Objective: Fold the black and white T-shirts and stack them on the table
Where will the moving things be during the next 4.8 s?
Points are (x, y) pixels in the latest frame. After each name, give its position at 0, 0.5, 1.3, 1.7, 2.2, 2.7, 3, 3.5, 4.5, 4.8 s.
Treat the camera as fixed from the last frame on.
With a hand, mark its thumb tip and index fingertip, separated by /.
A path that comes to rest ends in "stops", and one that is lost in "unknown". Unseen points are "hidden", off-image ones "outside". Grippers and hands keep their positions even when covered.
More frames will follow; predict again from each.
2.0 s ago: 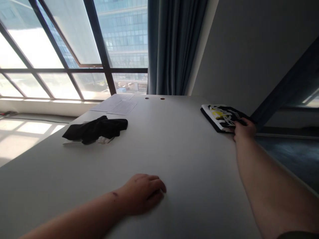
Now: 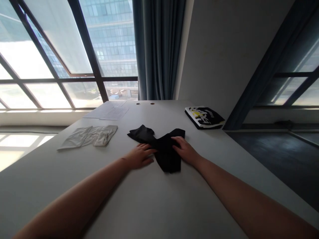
black Nike T-shirt: (162, 146) (159, 145) (159, 141) (158, 137) (159, 137) (164, 143) (158, 143) (158, 141) (161, 171) (165, 169)
left hand: (153, 160)/(159, 151) (141, 145)/(142, 139) (137, 149)/(141, 145) (124, 139)/(128, 134) (149, 155)/(154, 153) (156, 151)/(149, 162) (144, 147)/(140, 147) (144, 148)/(141, 140) (153, 158)/(153, 153) (156, 160)/(155, 155)
right hand: (173, 145)/(170, 138) (168, 154)/(166, 147) (175, 146)/(176, 148) (187, 135)/(186, 139) (166, 156)/(161, 150) (181, 144)/(178, 143) (170, 156)/(169, 155) (171, 150)/(168, 150) (155, 180)/(147, 179) (174, 151)/(170, 144)

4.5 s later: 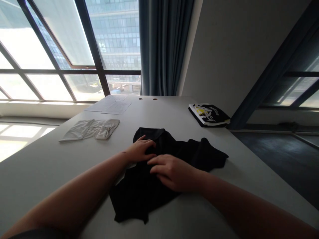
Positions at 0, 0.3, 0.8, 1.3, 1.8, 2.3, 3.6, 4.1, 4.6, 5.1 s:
black Nike T-shirt: (163, 167) (167, 165) (171, 150) (163, 165) (168, 165) (176, 169) (165, 172) (149, 153) (151, 153) (162, 161)
left hand: (155, 154)/(156, 149) (158, 156)/(158, 151) (163, 167)/(167, 156) (134, 137)/(137, 138) (162, 161)/(166, 151) (153, 163)/(137, 176) (164, 167)/(169, 155) (146, 146)/(148, 138) (146, 146)/(149, 138) (149, 153)/(154, 143)
right hand: (158, 176)/(149, 175) (176, 147)/(172, 140) (181, 144)/(180, 137) (182, 159)/(185, 164) (181, 146)/(179, 142) (190, 141)/(186, 136) (188, 139)/(184, 137) (166, 168)/(169, 168) (192, 157)/(190, 164) (180, 150)/(175, 147)

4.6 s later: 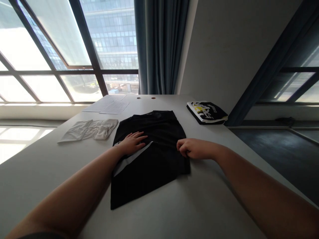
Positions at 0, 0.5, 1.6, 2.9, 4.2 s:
black Nike T-shirt: (151, 151) (161, 159) (165, 174) (166, 184) (167, 181)
left hand: (145, 144)/(148, 136) (148, 151)/(153, 141) (133, 134)/(132, 127) (147, 145)/(142, 146) (146, 143)/(144, 135)
right hand: (190, 154)/(188, 160) (179, 147)/(174, 144) (187, 137)/(183, 133) (180, 143)/(184, 148) (181, 141)/(182, 139)

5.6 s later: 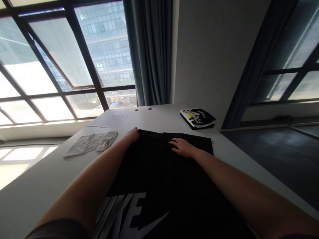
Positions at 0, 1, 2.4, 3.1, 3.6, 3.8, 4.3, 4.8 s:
black Nike T-shirt: (167, 189) (167, 185) (167, 186) (167, 185) (167, 184) (166, 182) (161, 170) (160, 169)
left hand: (138, 135)/(138, 132) (119, 147)/(117, 143) (137, 152)/(140, 137) (142, 156)/(142, 146) (142, 156)/(142, 147) (142, 153)/(141, 145) (139, 144)/(140, 137) (131, 147)/(131, 141)
right hand: (172, 149)/(169, 143) (192, 137)/(193, 134) (210, 135)/(211, 130) (198, 135)/(195, 130) (179, 154)/(176, 146) (176, 150)/(174, 142) (171, 141)/(170, 135) (181, 141)/(177, 137)

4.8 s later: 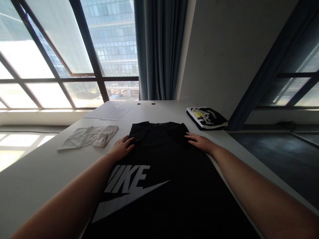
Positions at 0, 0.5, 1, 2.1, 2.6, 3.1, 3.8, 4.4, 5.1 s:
black Nike T-shirt: (164, 171) (164, 170) (161, 173) (156, 168) (159, 168) (162, 167) (165, 169) (165, 167) (153, 168)
left hand: (133, 145)/(133, 138) (125, 155)/(128, 151) (114, 173)/(119, 163) outside/(108, 215) unknown
right hand: (188, 141)/(184, 136) (189, 141)/(184, 136) (188, 141)/(184, 137) (129, 130)/(131, 126) (137, 117)/(135, 119) (151, 129)/(151, 126) (180, 128)/(178, 126) (183, 125)/(180, 121) unknown

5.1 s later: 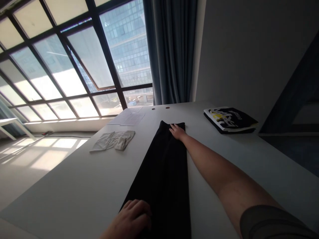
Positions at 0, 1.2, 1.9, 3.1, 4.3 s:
black Nike T-shirt: (165, 173) (162, 177) (176, 196) (175, 180) (172, 176)
left hand: (152, 236)/(150, 230) (131, 199)/(142, 184) outside (155, 154)/(157, 147) (151, 142)/(151, 132)

